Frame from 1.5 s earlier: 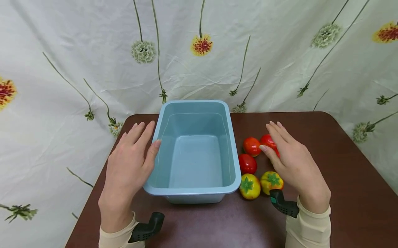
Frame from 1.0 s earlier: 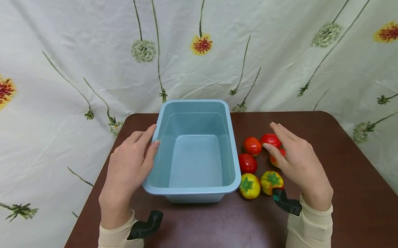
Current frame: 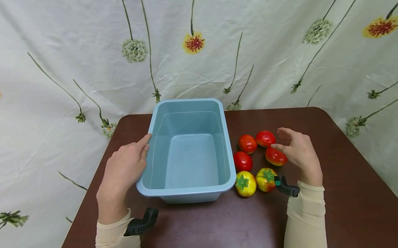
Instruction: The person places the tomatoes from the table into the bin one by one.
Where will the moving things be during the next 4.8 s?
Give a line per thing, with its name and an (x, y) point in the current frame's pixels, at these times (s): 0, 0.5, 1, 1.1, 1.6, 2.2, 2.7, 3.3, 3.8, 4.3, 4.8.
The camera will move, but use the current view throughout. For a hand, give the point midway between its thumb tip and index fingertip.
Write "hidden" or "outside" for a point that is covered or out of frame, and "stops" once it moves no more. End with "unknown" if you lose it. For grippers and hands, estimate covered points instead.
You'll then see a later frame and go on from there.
red tomato with yellow top: (275, 156) (275, 156) (275, 155) (275, 155) (275, 147) (268, 137) (262, 132) (251, 128) (243, 130) (229, 135) (213, 141)
right hand: (266, 138) (266, 145) (269, 152) (269, 153) (267, 146) (261, 135) (255, 128) (245, 125) (238, 129) (223, 135) (208, 141)

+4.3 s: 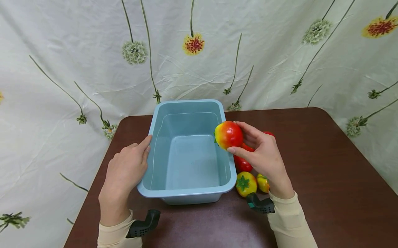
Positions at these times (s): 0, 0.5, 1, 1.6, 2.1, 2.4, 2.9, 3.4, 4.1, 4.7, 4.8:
red tomato with yellow top: (229, 136) (213, 142) (203, 178) stops
red tomato with yellow top: (269, 134) (269, 134) (269, 134) (269, 134) (269, 134) (266, 140) (267, 140) (269, 136) (270, 125) (268, 123) (267, 123)
right hand: (223, 135) (208, 141) (212, 142) (262, 126) (263, 130) (261, 134) (261, 137) (264, 134) (266, 123) (263, 121) (262, 121)

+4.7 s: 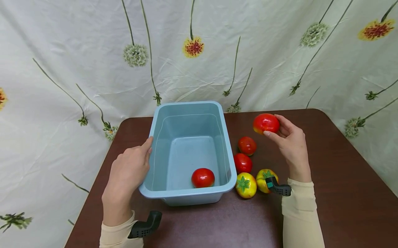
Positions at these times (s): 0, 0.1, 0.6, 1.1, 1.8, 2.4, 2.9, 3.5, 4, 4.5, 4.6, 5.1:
red tomato with yellow top: (266, 124) (265, 124) (260, 124) (246, 126) (223, 135) (179, 138) stops
yellow-red tomato with green leaves: (267, 180) (267, 180) (267, 180) (267, 180) (267, 180) (267, 180) (267, 180) (268, 179) (261, 159) (260, 158) (261, 156) (259, 146)
right hand: (261, 122) (261, 122) (255, 122) (243, 125) (218, 133) (228, 138) (254, 161) (256, 170) (255, 154) (253, 156) (254, 154) (254, 146)

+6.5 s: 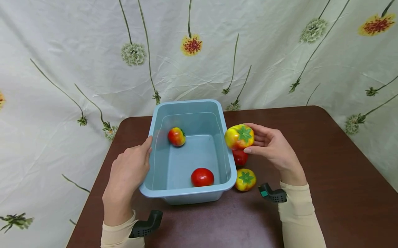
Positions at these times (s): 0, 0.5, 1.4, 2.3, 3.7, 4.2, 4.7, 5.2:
yellow-red tomato with green leaves: (239, 137) (228, 137) (202, 139) stops
yellow-red tomato with green leaves: (246, 180) (246, 180) (246, 180) (246, 180) (239, 167) (243, 152) (244, 142) (246, 137)
right hand: (235, 136) (223, 135) (225, 134) (233, 165) (227, 165) (236, 151) (240, 141) (243, 135)

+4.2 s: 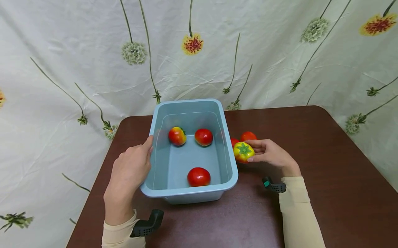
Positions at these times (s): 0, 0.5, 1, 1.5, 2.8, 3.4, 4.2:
yellow-red tomato with green leaves: (244, 152) (245, 142) (248, 137) (244, 135) (190, 155) stops
right hand: (237, 151) (241, 141) (244, 135) (240, 134) (236, 129) (243, 127) (245, 127)

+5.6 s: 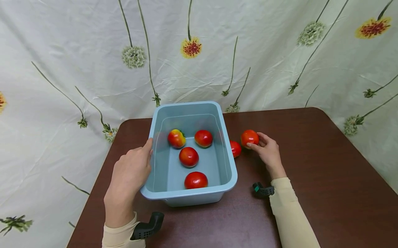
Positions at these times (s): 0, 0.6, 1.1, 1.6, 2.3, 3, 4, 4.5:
orange-red tomato: (250, 139) (249, 135) (248, 130) (246, 127) (243, 126) (226, 132) (207, 163) (207, 163)
right hand: (244, 138) (244, 133) (243, 128) (241, 126) (238, 125) (221, 131) (229, 129) (230, 137)

